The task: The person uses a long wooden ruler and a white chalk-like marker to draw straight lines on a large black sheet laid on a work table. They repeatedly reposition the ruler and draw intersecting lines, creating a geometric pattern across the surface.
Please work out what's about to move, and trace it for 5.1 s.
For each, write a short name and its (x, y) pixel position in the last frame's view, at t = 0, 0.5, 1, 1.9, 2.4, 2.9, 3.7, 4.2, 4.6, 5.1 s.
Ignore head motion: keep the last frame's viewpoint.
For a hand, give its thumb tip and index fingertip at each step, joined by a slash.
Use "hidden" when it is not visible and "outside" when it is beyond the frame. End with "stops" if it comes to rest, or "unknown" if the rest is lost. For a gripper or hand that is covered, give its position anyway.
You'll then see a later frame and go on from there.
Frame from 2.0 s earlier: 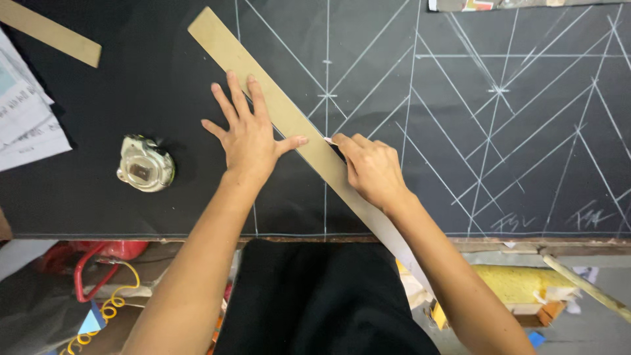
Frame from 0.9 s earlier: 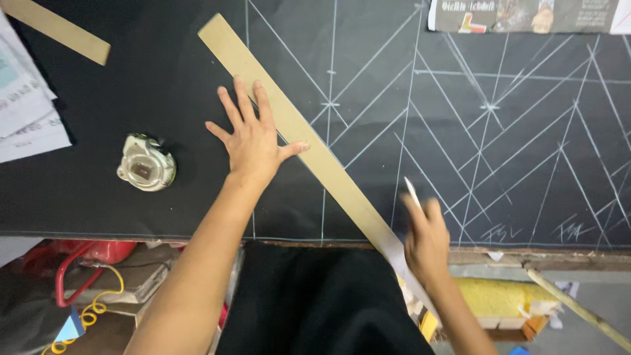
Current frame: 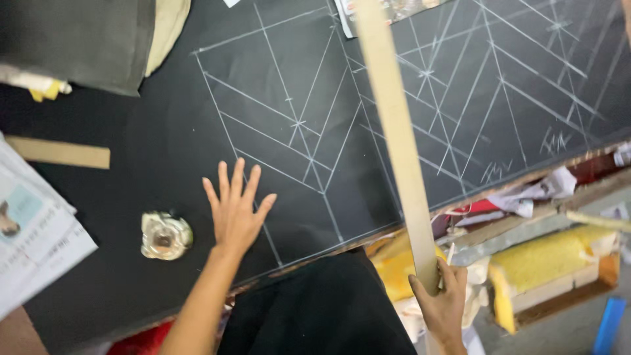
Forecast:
long wooden ruler: (406, 173) (362, 227) (337, 242) (333, 213) (334, 216) (338, 208) stops
white chalk marker: (451, 255) (357, 306) (339, 302) (319, 310) (322, 313) (339, 263) stops
left hand: (274, 196)/(256, 167) (294, 219)/(297, 193) (291, 214)/(298, 191) (347, 119)/(369, 108) (335, 112)/(370, 108) (332, 104)/(368, 110) (365, 114)/(367, 109) (355, 153)/(378, 107) (355, 159)/(374, 94) (354, 160)/(373, 95)
right hand: (410, 278)/(434, 259) (314, 306)/(346, 301) (298, 297)/(332, 292) (277, 308)/(311, 301) (280, 310)/(316, 303) (303, 263)/(336, 255) stops

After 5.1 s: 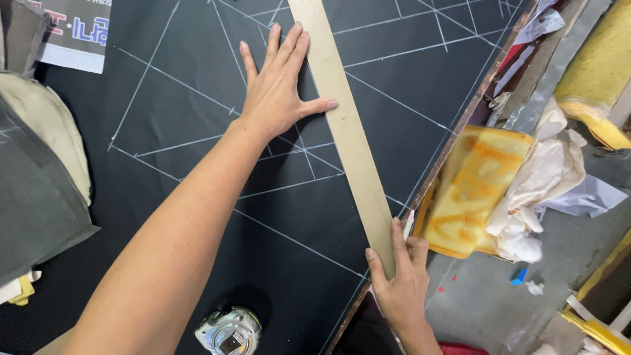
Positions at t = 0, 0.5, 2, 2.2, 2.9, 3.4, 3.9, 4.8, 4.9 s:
long wooden ruler: (361, 176) (363, 177) (361, 183) (362, 184) (362, 184) (361, 182) (364, 191) stops
white chalk marker: (408, 226) (429, 219) (393, 159) (387, 166) (385, 175) (353, 80) (383, 171) (391, 202) (390, 201)
left hand: (339, 113)/(302, 33) (339, 112)/(302, 31) (339, 128)/(313, 34) stops
right hand: (369, 253)/(397, 220) (389, 241)/(412, 214) (403, 174)/(397, 156) (400, 174)/(393, 163) (392, 186)/(390, 170) (363, 97)/(357, 79) (400, 196)/(387, 170) (409, 232)/(396, 202) (408, 232)/(396, 201)

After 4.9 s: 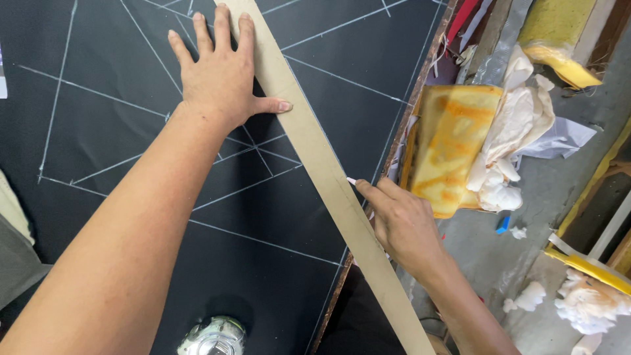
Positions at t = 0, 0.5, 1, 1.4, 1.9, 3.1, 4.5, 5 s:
long wooden ruler: (327, 177) (328, 180) (328, 180) (324, 174) (336, 181) (369, 148) (357, 158) (345, 162)
white chalk marker: (354, 182) (354, 184) (354, 183) (357, 182) (406, 238) (432, 91) (380, 101) (351, 127)
left hand: (287, 115)/(240, 14) (288, 115)/(239, 14) (286, 116)/(239, 14) (285, 117)/(237, 14) (288, 107)/(235, 14) (231, 218)/(176, 222) (234, 212)/(179, 220) (233, 212)/(181, 222)
right hand: (376, 210)/(360, 181) (377, 209)/(360, 183) (376, 207)/(360, 184) (379, 207)/(370, 186) (372, 279)/(392, 242) (447, 140)/(425, 103) (396, 142)/(373, 115) (374, 165)/(346, 137)

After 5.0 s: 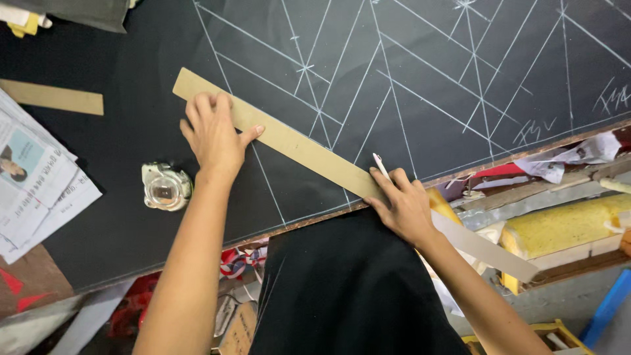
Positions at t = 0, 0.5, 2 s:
left hand: (263, 132)/(227, 101) (263, 132)/(221, 95) (265, 130)/(214, 87)

